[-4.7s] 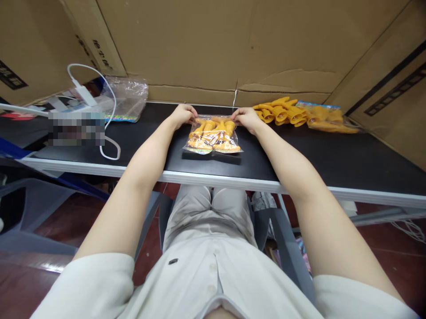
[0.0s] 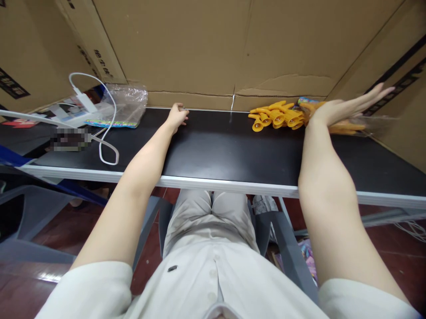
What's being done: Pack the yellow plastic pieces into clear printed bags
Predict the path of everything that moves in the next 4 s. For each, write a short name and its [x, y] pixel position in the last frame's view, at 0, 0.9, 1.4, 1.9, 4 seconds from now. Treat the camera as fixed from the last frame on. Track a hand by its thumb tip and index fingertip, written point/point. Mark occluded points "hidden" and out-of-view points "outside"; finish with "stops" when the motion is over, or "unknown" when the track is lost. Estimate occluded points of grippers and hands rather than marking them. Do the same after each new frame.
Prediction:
left hand: [187, 114]/[185, 104] [157, 123]/[143, 116] [157, 123]/[148, 118] [157, 122]/[147, 115] [148, 123]/[132, 110]
right hand: [279, 103]/[289, 88] [252, 121]/[253, 119] [252, 123]/[254, 122] stops

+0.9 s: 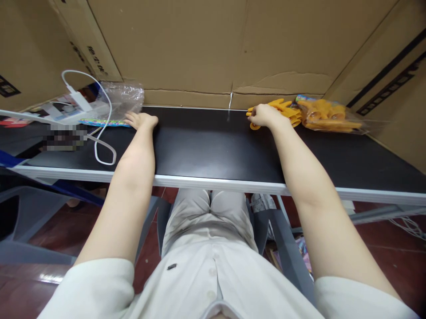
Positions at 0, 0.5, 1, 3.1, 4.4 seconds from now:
clear printed bag: [116, 104] [116, 104] [116, 104] [116, 104] [178, 120]
left hand: [154, 122]/[140, 115] [154, 122]/[145, 117] [154, 120]/[143, 113] [144, 122]/[128, 109] [185, 130]/[196, 122]

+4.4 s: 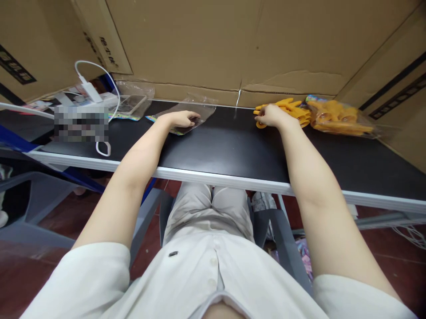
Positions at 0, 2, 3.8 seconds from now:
clear printed bag: [185, 115] hidden [215, 117]
yellow plastic piece: [261, 116] [251, 107] [220, 118]
right hand: [256, 119]/[258, 121] [247, 109]/[253, 111] [226, 125]/[229, 122]

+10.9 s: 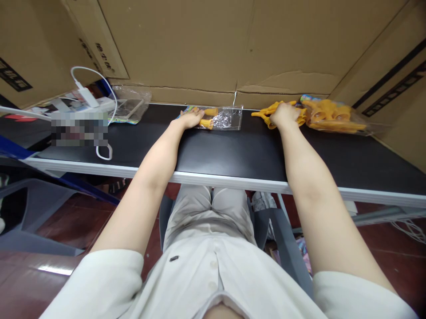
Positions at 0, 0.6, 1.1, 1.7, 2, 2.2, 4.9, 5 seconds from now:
yellow plastic piece: [276, 108] [270, 99] [252, 101] [234, 121] [231, 122] [230, 118] hidden hidden
left hand: [203, 111]/[204, 109] [203, 111]/[204, 109] [203, 111]/[203, 110] [203, 116]/[204, 112] [201, 120]/[204, 117] [203, 123]/[207, 112] unknown
right hand: [270, 117]/[272, 111] [266, 102]/[266, 97] [256, 100]/[265, 81] [238, 120]/[238, 119] [235, 128]/[236, 126] [239, 123]/[240, 121] unknown

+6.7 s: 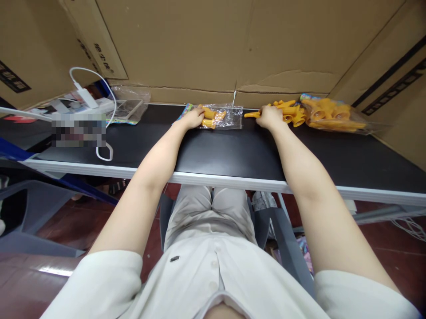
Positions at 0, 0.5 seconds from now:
yellow plastic piece: [256, 114] [247, 107]
right hand: [259, 120]/[260, 114] [240, 111]/[244, 106]

